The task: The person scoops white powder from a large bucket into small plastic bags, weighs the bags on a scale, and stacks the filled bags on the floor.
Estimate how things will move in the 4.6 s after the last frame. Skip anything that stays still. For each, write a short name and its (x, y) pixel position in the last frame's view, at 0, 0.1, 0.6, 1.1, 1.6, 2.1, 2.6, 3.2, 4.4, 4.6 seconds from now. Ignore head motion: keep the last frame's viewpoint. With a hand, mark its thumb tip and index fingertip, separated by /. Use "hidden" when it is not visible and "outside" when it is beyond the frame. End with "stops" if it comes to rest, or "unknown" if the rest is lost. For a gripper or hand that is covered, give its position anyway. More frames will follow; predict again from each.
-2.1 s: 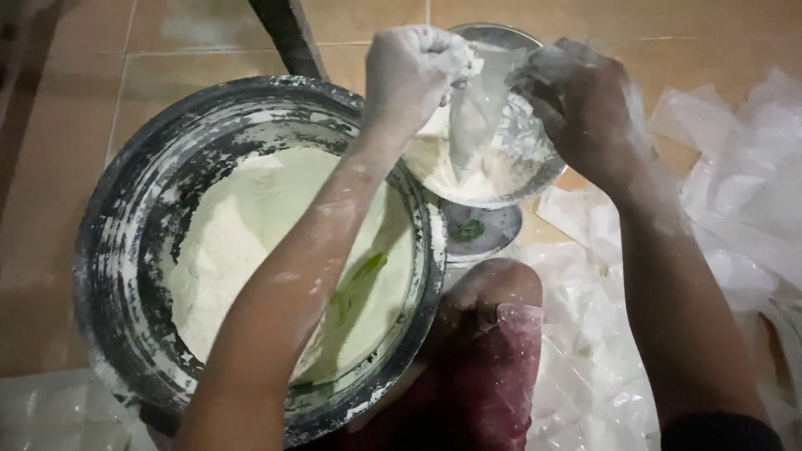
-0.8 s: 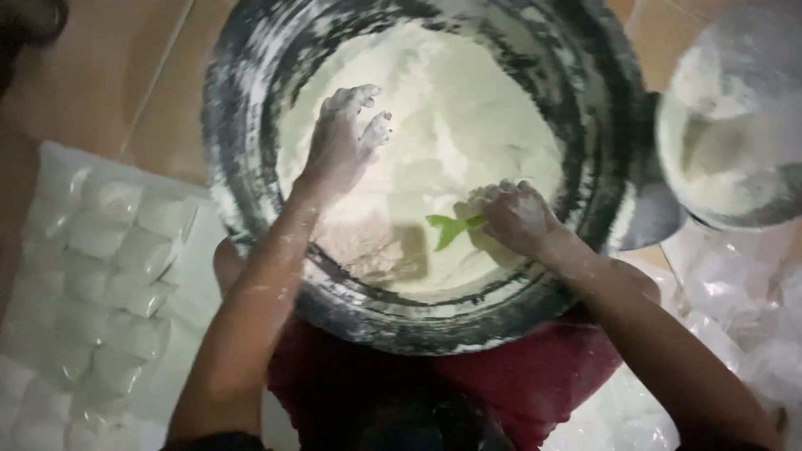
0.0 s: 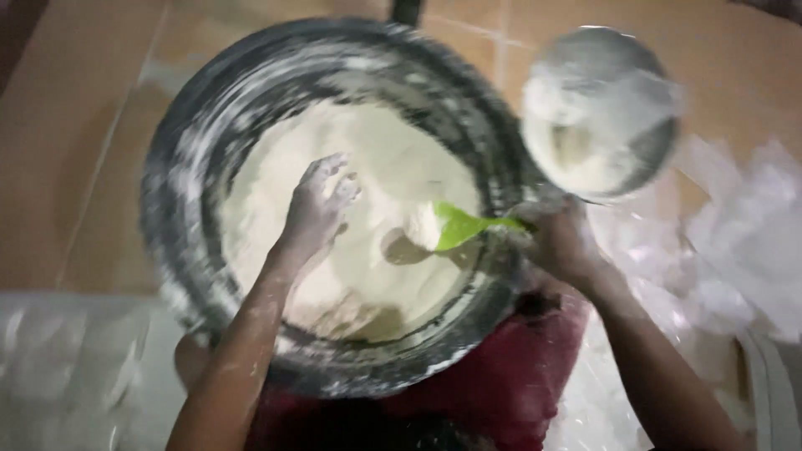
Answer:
green plastic scoop: (466, 225) (513, 201) (717, 68) (695, 74) (551, 196) (442, 239) stops
small clear plastic bag: (608, 123) (608, 123) (608, 123) (608, 123) (608, 123) (606, 112) (592, 94) (430, 123) outside outside
left hand: (353, 184)/(351, 161) (384, 166)/(385, 138) (615, 10)/(625, 1) outside outside (593, 52)/(578, 42) (617, 32)/(605, 52) (393, 165)/(406, 143) outside outside
right hand: (513, 234)/(527, 231) (559, 218)/(575, 213) (775, 90)/outside (750, 90)/(792, 85) (651, 200)/(660, 204) (628, 122)/(664, 84) (669, 95)/(683, 97) (511, 116)/(518, 95) outside outside

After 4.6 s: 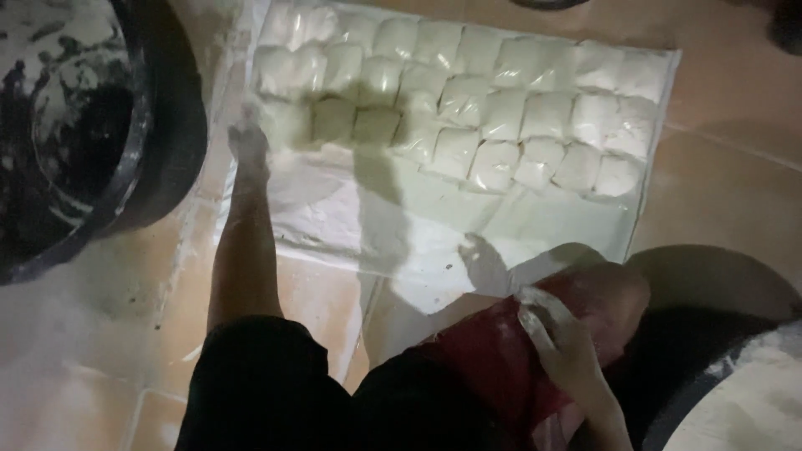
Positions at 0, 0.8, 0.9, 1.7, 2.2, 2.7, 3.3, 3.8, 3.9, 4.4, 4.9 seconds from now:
green plastic scoop: outside outside outside outside outside outside outside outside outside outside (790, 419)
left hand: (243, 115)/(244, 113) (767, 399)/outside outside outside outside outside outside outside outside outside outside
right hand: (527, 319)/(521, 300) outside outside outside outside outside outside outside outside outside outside

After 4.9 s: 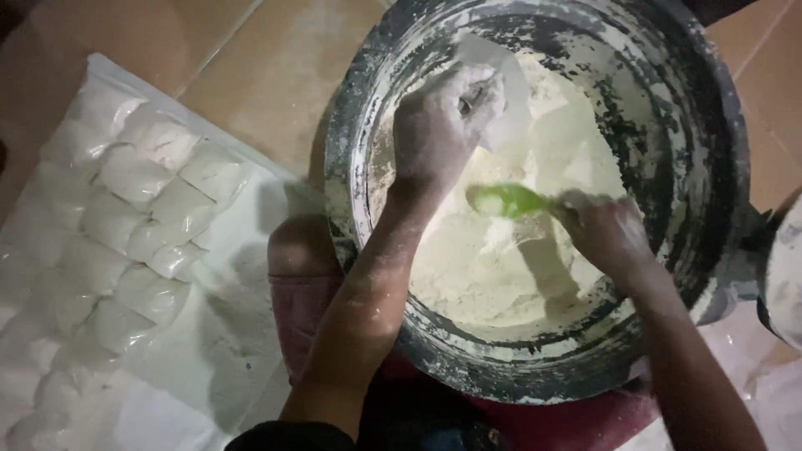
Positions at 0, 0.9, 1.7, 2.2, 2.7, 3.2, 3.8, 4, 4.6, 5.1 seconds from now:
green plastic scoop: (516, 202) (608, 246) (552, 195) (557, 226) (562, 250) (533, 263) (574, 212) (541, 195) (547, 260) (533, 255)
small clear plastic bag: (496, 94) (503, 193) (529, 185) (528, 194) (524, 183) (507, 212) (500, 204) (497, 210) (528, 196) (525, 191)
left hand: (494, 90)/(481, 71) (542, 176)/(534, 174) (529, 175)/(527, 180) (534, 147)/(531, 171) (538, 180)/(535, 170) (523, 180)/(518, 175) (538, 187)/(533, 175) (534, 183)/(528, 188) (531, 177)/(525, 184) (522, 181)/(519, 180)
right hand: (556, 208)/(566, 215) (622, 275)/(630, 258) (580, 211)/(586, 221) (574, 193)/(576, 210) (592, 252)/(593, 251) (566, 284)/(568, 264) (630, 240)/(602, 210) (578, 211)/(579, 222) (592, 267)/(596, 245) (571, 213)/(573, 215)

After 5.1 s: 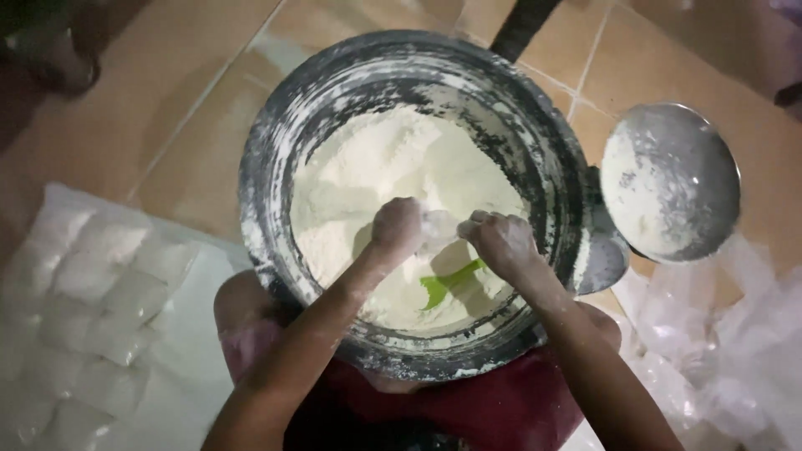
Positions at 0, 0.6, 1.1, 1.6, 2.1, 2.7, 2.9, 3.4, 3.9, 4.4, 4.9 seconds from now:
green plastic scoop: (447, 282) (447, 282) (447, 282) (447, 282) (433, 289) (435, 281) (432, 266) (625, 217) outside outside (488, 261)
small clear plastic bag: (440, 232) (589, 165) (638, 172) (643, 188) stops
left hand: (419, 224)/(416, 224) (671, 129)/(647, 150) (708, 132)/(690, 150) (687, 135)/(669, 139) (381, 190)/(366, 158) (382, 201)/(377, 168) (386, 196)/(382, 169) (524, 154)/(544, 122) (760, 81)/(776, 71) (739, 75)/(751, 63) (637, 91)/(651, 63)
right hand: (464, 237)/(468, 237) (708, 187)/(708, 180) (754, 192)/(760, 183) (757, 217)/(776, 183) (460, 273)/(466, 270) (464, 278)/(467, 268) (478, 277)/(474, 261) (676, 254)/(691, 249) outside outside (561, 268)/(571, 256)

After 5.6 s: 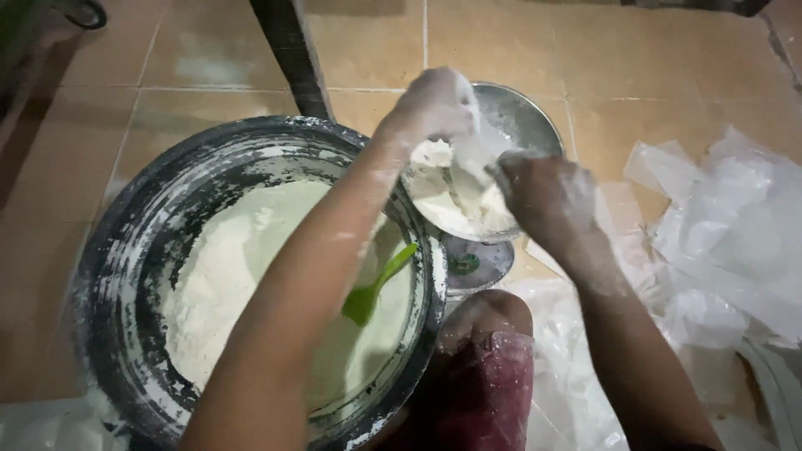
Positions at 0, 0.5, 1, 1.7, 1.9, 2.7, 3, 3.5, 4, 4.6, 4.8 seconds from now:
small clear plastic bag: (477, 163) (364, 214) (258, 296) outside outside outside hidden hidden hidden outside outside
small clear plastic bag: hidden hidden hidden hidden hidden hidden hidden hidden (581, 368) (407, 413) (332, 363)
left hand: (459, 126)/(473, 122) (306, 222)/(309, 197) (210, 364)/(198, 330) outside outside (170, 438)/outside (281, 350)/(276, 366) (355, 328)/(346, 328) (352, 390)/(349, 371) (335, 419)/(356, 376) (270, 352)/(285, 336)
right hand: (493, 168)/(514, 183) (392, 216)/(389, 204) outside/(223, 444) outside outside outside outside/(332, 439) (576, 352)/(583, 342) (593, 373)/(597, 371) (407, 350)/(419, 341) (331, 313)/(341, 294)

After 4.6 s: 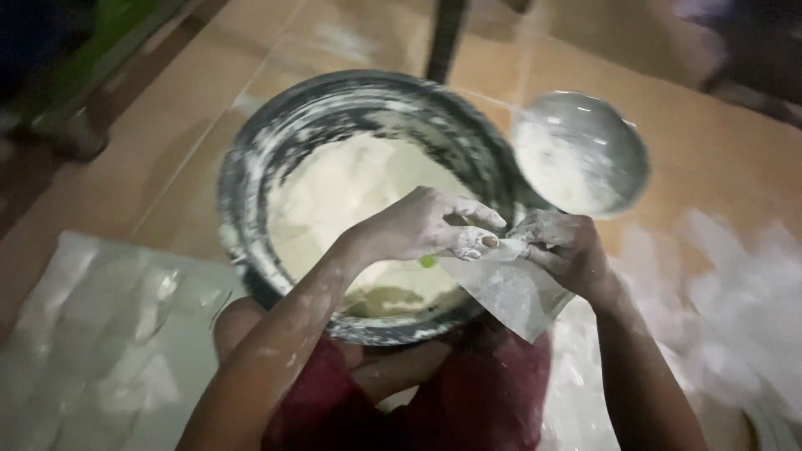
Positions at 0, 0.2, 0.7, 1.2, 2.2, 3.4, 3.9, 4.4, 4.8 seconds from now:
green plastic scoop: (429, 261) (429, 261) (429, 261) (429, 261) (387, 227) (419, 189) (419, 171) (442, 160) (407, 232)
small clear plastic bag: (511, 286) (448, 234) (369, 147) (344, 157) (328, 130) (403, 200) (387, 215) (376, 192) (366, 176)
left hand: (481, 248)/(494, 231) (413, 199)/(423, 195) (362, 148)/(357, 140) (333, 156)/(327, 157) (312, 133)/(306, 127) (399, 189)/(397, 195) (392, 198)/(390, 210) (375, 174)/(376, 165) (353, 171)/(354, 172)
right hand: (510, 249)/(523, 246) (452, 200)/(467, 186) (372, 136)/(378, 160) (415, 193)/(420, 186) (350, 241)/(355, 241) (433, 194)/(436, 208) (375, 190)/(386, 200) (456, 144)/(465, 158) (420, 229)/(419, 226)

